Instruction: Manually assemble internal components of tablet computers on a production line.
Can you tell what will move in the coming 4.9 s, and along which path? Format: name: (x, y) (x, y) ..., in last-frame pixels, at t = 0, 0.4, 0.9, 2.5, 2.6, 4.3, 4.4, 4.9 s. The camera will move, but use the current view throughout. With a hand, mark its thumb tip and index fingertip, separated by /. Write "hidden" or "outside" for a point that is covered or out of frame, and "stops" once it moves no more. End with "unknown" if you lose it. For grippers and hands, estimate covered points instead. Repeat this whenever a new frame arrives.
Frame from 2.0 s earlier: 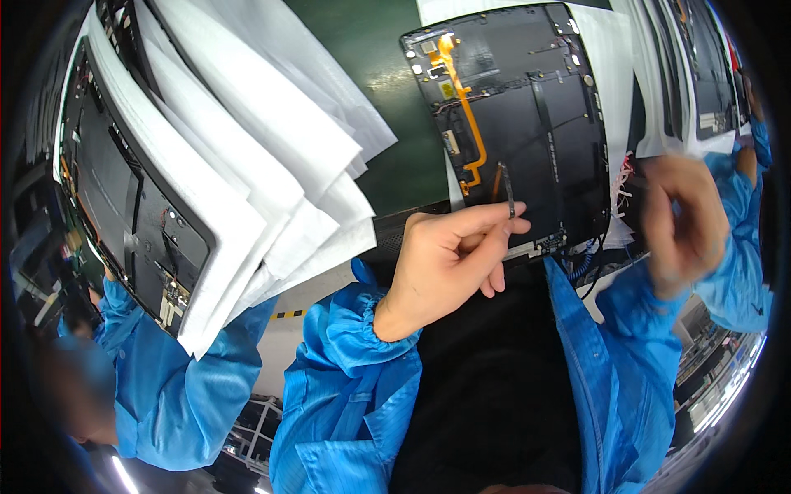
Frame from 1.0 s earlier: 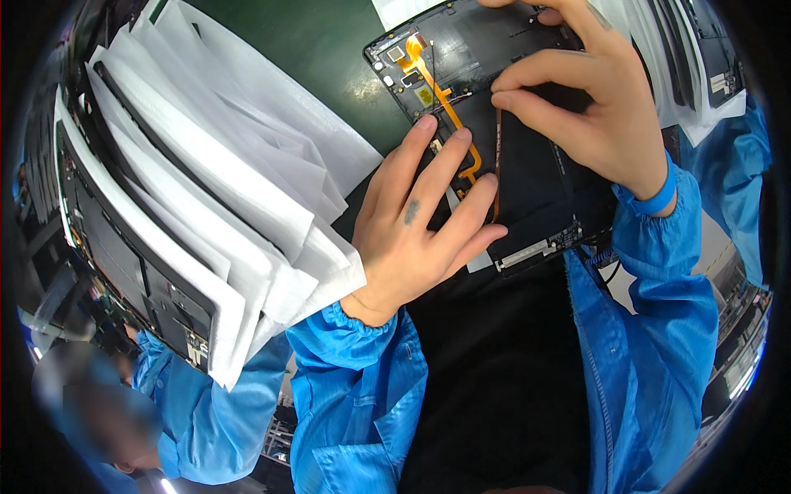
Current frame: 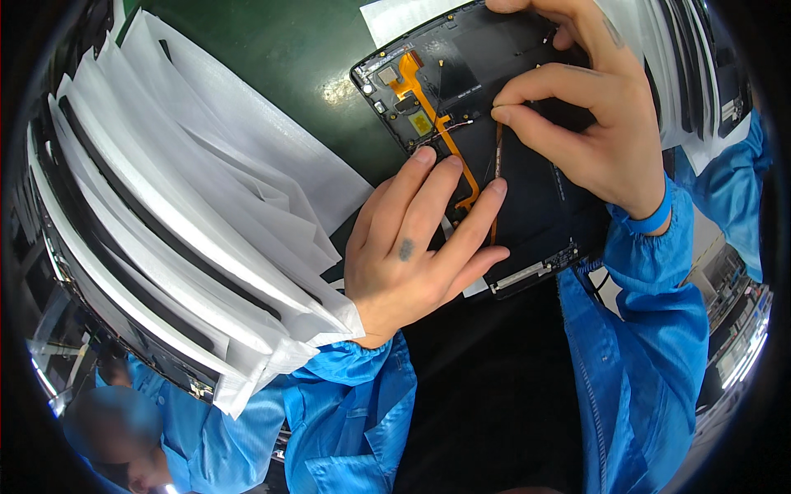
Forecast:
black tablet chassis: (482, 136) (482, 136) (508, 147) (473, 164) (473, 164) (461, 164) (465, 158) (465, 157)
thin brown flex cable: (498, 154) (496, 136) (489, 96) (452, 185) stops
black flex cable: (559, 183) (559, 183) (559, 183) (536, 305) (537, 306) (498, 192) (503, 190) (503, 176)
left hand: (484, 248)/(499, 195) (492, 226)/(500, 163) (501, 185)/(497, 119) (482, 343)/(509, 335) (478, 350)/(507, 344) (459, 252)/(508, 236) (458, 251)/(508, 233) (475, 255)/(504, 212)
right hand: (521, 122)/(525, 105) (525, 123)/(528, 101) (556, 94)/(552, 64) (652, 206)/(655, 199) (661, 197)/(663, 189) (500, 119)/(497, 97) (500, 129)/(497, 107) (502, 112)/(502, 92)

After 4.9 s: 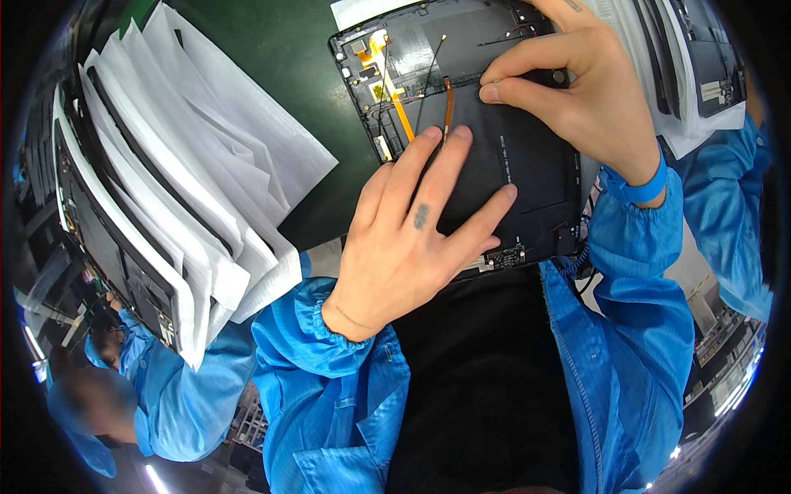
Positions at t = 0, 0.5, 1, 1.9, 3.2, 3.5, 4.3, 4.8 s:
black tablet chassis: (470, 133) (467, 135) (467, 138) (461, 125) (117, 240) stops
white foam sheet: (361, 11) (361, 11) (376, 1) (297, 80) (137, 220) stops
white foam sheet: hidden hidden hidden (713, 118) (713, 118) (713, 118) (706, 87) (708, 79)
left hand: (477, 240)/(506, 194) (482, 195)/(495, 132) (404, 218)/(400, 216) (410, 301)/(363, 196) (113, 327)/(105, 309) (293, 440)/(283, 413) unknown
right hand: (502, 90)/(501, 70) (490, 80)/(484, 55) (523, 42)/(486, 12) (627, 52)/(577, 16) (716, 194)/(727, 179) (664, 135)/(683, 109) (707, 120)/(713, 110) (707, 123)/(725, 117)

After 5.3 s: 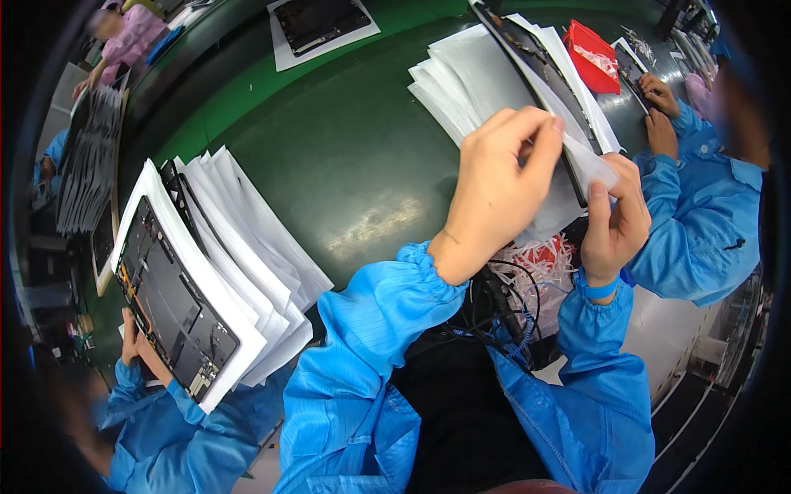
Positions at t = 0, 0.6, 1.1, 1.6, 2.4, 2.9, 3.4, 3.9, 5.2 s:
black tablet chassis: (544, 77) (536, 39) (542, 67) (547, 107) (390, 281) (384, 264) stops
white foam sheet: (587, 161) (592, 131) (610, 103) (530, 211) (346, 295) stops
thin brown flex cable: (527, 113) (527, 113) (527, 113) (527, 113) (527, 113) (418, 295) (417, 317) (418, 313) (412, 322)
left hand: (556, 127)/(551, 132) (543, 176)/(530, 147) (574, 178)/(550, 124) (529, 135)/(510, 89) (378, 329)/(366, 329) (397, 332)/(411, 326) (405, 336)/(410, 327) (405, 338)/(411, 322) (404, 336)/(401, 340)
right hand: (589, 182)/(597, 181) (613, 189)/(609, 178) (671, 162)/(662, 140) (557, 299)/(573, 222) (406, 258)/(400, 242) (408, 291)/(400, 281) (416, 328)/(406, 320) (417, 317)/(408, 311) (415, 297)/(412, 298)

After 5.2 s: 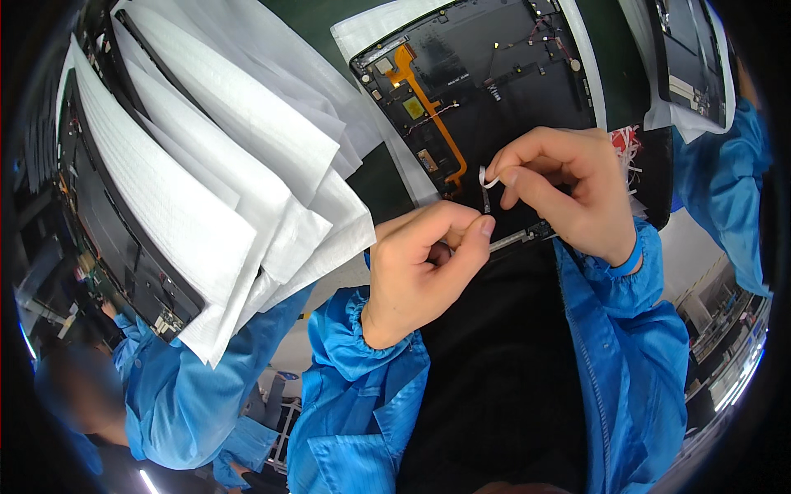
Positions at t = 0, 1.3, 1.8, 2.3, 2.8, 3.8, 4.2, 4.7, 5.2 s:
black tablet chassis: (476, 111) (476, 111) (476, 111) (498, 131) (499, 137) (503, 130) stops
thin brown flex cable: (486, 200) (488, 175) (482, 166) (502, 142) (505, 146) (499, 125) (485, 150) stops
black flex cable: (501, 105) (501, 105) (501, 105) (501, 105) (501, 105) (501, 105) (501, 105) (550, 211) (556, 216)
left hand: (483, 226)/(478, 231) (476, 183)/(458, 178) (422, 171)/(411, 175) (471, 201)/(492, 165) (477, 210)/(503, 174) (481, 151)/(493, 110) (521, 231)/(533, 214) (546, 230)/(564, 204) (538, 242)/(558, 217)
right hand: (512, 170)/(505, 171) (527, 185)/(521, 170) (513, 120)/(516, 105) (511, 90)/(517, 82) (516, 110)/(529, 96) (534, 86)/(534, 68) (510, 89)/(506, 75) (558, 226)/(564, 224) (574, 220)/(572, 211)

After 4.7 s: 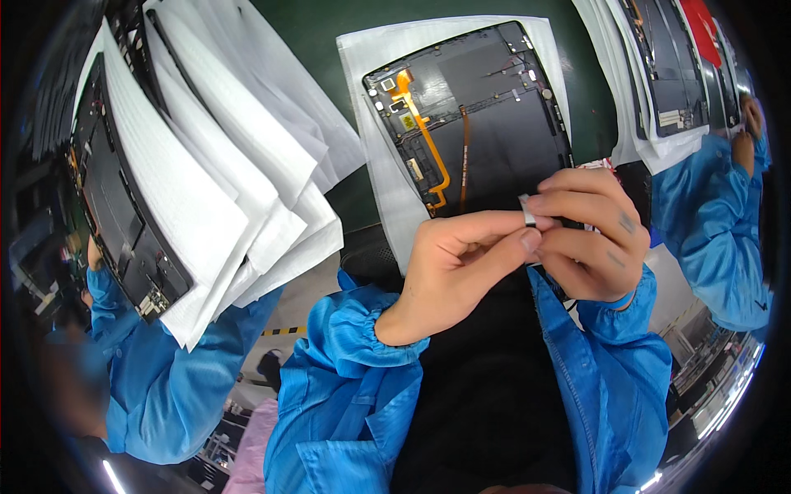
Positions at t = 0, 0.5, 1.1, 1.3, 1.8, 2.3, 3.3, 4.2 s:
black tablet chassis: (472, 126) (472, 126) (472, 126) (472, 126) (476, 152) (474, 147) (474, 153) (478, 157)
white foam sheet: (386, 173) (386, 173) (386, 173) (386, 173) (386, 173) (386, 173) (386, 173) (383, 143)
black flex cable: (529, 220) (535, 228) (547, 276) (557, 281) (535, 195) (509, 175) stops
white backing strip: (526, 207) (528, 201) (620, 229) hidden hidden hidden hidden hidden
left hand: (525, 240)/(542, 218) (518, 257)/(536, 232) (497, 316)/(535, 295) (512, 328)/(546, 305) (470, 242)/(467, 151) (475, 286)/(498, 236) (484, 287)/(502, 217) (397, 268)/(384, 248)
right hand: (536, 238)/(542, 231) (551, 235)/(550, 222) (653, 212)/(652, 203) (628, 248)/(638, 224) (551, 159)/(539, 122) (514, 101)/(516, 84) (517, 106)/(522, 89) (514, 110)/(501, 54)

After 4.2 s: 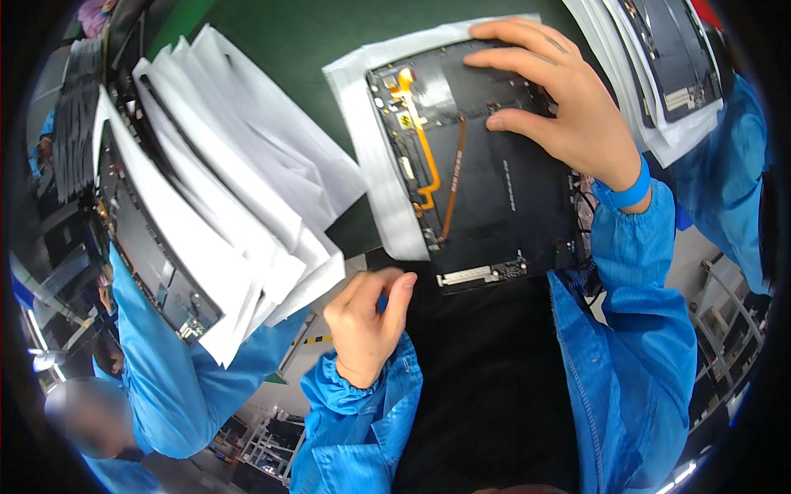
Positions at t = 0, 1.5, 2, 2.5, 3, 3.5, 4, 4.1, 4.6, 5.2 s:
black tablet chassis: (480, 163) (168, 240) (163, 249) stops
black tablet chassis: (674, 56) (674, 56) (674, 56) outside (535, 119) (479, 175) (460, 151) stops
white foam sheet: (377, 167) (203, 226) (192, 248) stops
white foam sheet: (686, 127) (686, 127) (672, 124) (702, 130) (424, 130) (392, 177) (381, 170) stops
thin brown flex cable: hidden (645, 2) (645, 2) (645, 2) (645, 2) (475, 193) (485, 222) (483, 223) (478, 219) (479, 227)
left hand: (408, 281)/(394, 264) (137, 320)/(122, 304) (541, 314)/(565, 295) (683, 34)/outside (507, 232)/(473, 139) (450, 257)/(441, 218) (485, 245)/(503, 241) (485, 251)/(496, 239) (476, 254)/(491, 233) (474, 264)/(486, 247)
right hand: (503, 113)/(476, 59) (664, 141)/(670, 128) (678, 126)/(680, 124) (701, 155)/(709, 152) (602, 151)/(606, 114) (484, 138)/(480, 125) (512, 254)/(501, 242) (513, 254)/(500, 238) (503, 231)/(500, 223) (670, 204)/(662, 190)

